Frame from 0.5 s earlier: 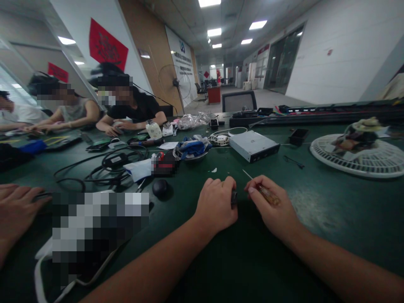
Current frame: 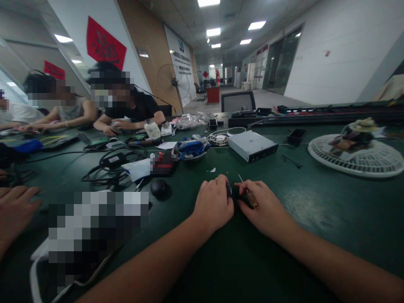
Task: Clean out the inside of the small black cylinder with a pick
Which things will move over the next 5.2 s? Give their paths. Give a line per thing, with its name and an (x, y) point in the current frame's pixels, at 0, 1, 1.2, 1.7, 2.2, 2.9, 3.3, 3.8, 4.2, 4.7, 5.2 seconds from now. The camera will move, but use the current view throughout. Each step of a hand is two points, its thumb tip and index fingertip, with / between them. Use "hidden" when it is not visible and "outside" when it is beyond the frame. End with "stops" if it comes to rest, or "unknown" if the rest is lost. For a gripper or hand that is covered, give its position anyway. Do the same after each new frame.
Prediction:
metal pick with amber handle: (248, 193) (265, 185) (266, 184) (263, 187) (260, 187) (259, 192) (259, 195) stops
small round metal insert: hidden hidden (242, 187) (236, 194) (237, 198) (227, 187) (228, 190) stops
left hand: (226, 196)/(229, 188) (227, 196)/(231, 192) (228, 196)/(231, 191) (234, 196)/(232, 193) (237, 201)/(239, 197) (228, 188)/(231, 183) (229, 190)/(230, 186) stops
right hand: (244, 202)/(242, 198) (245, 188)/(256, 190) (244, 191)/(258, 186) (243, 196)/(256, 195) (239, 196)/(252, 192) (254, 183)/(244, 188) (250, 187)/(242, 197) (252, 184)/(244, 196) (251, 185)/(245, 199) (250, 187)/(244, 202) (252, 185)/(245, 198)

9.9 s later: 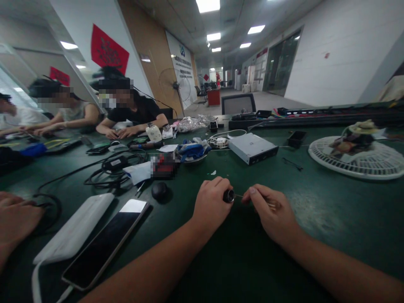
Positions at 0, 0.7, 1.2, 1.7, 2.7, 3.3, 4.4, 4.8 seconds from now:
metal pick with amber handle: (258, 201) (271, 193) (245, 201) (259, 189) (261, 190) (259, 190) (265, 202) (263, 204)
small round metal insert: (230, 196) (250, 219) (244, 205) (237, 193) (242, 195) (237, 199) (226, 191) (230, 193)
left hand: (228, 194)/(231, 194) (226, 192)/(233, 189) (228, 192)/(231, 185) (232, 195)/(234, 186) (241, 201)/(243, 188) (236, 201)/(239, 198) (230, 191)/(228, 187) (234, 193)/(232, 191)
right hand: (248, 188)/(245, 203) (262, 181)/(257, 198) (244, 210)/(240, 209) (243, 196)/(251, 196) (246, 195)/(253, 196) (239, 199)/(249, 196) (272, 188)/(253, 209) (259, 190)/(248, 213)

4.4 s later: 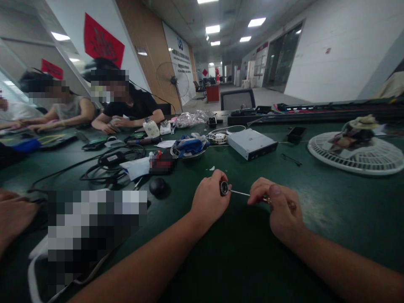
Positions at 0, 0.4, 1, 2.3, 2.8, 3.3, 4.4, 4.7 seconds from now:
small black cylinder: (223, 188) (227, 190) stops
left hand: (229, 188)/(226, 184) (232, 190)/(230, 189) (234, 193)/(232, 191) stops
right hand: (271, 184)/(252, 206) (258, 187)/(247, 210) (256, 185)/(244, 203) (258, 188)/(254, 211) (263, 187)/(255, 212) (259, 187)/(254, 211) (252, 190)/(246, 211) (249, 187)/(245, 205)

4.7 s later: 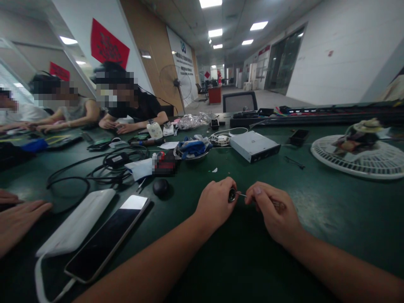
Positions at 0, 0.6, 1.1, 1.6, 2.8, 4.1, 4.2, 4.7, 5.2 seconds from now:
metal pick with amber handle: (262, 200) (263, 205) (264, 200) (265, 190) (270, 178) (268, 182) (267, 182) (260, 201) (262, 201)
small round metal insert: (232, 194) (233, 198) (234, 198) (242, 215) (243, 191) (235, 192) (232, 189) (229, 196) (232, 195)
left hand: (237, 195)/(235, 194) (238, 198)/(235, 195) (237, 197)/(237, 196) (229, 191)/(233, 185) (244, 200)/(247, 189) (235, 196)/(239, 190) (232, 192)/(235, 188) (237, 193)/(235, 193) (241, 198)/(235, 198)
right hand: (253, 189)/(249, 207) (256, 189)/(254, 214) (259, 184)/(252, 204) (250, 188)/(244, 192) (245, 193)/(261, 187) (250, 187)/(257, 183) (257, 183)/(255, 185) (257, 190)/(244, 207) (256, 188)/(252, 212)

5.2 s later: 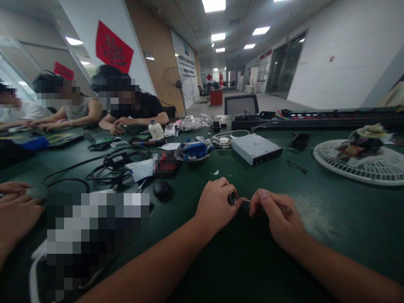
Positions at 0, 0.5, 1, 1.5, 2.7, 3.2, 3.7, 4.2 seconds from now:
small black cylinder: (232, 199) (234, 206) (234, 203) (235, 206) (229, 195) (234, 195) (236, 198) (238, 202)
metal pick with amber handle: (264, 205) (267, 212) (270, 209) (271, 215) (250, 204) (268, 192) (268, 194) (265, 190)
small round metal insert: (233, 199) (234, 206) (235, 203) (236, 206) hidden (243, 192) (241, 197) (242, 201)
left hand: (242, 201)/(236, 201) (242, 206)/(237, 204) (245, 203)/(238, 202) (242, 205)/(238, 203) (224, 194)/(230, 190) (233, 198)/(237, 194) (237, 200)/(242, 192) (240, 204)/(248, 200)
right hand: (258, 192)/(254, 216) (255, 197)/(259, 224) (259, 196)/(263, 227) (256, 199)/(263, 230) (245, 210)/(243, 210) (247, 198)/(260, 200) (247, 198)/(261, 201) (245, 200)/(255, 196)

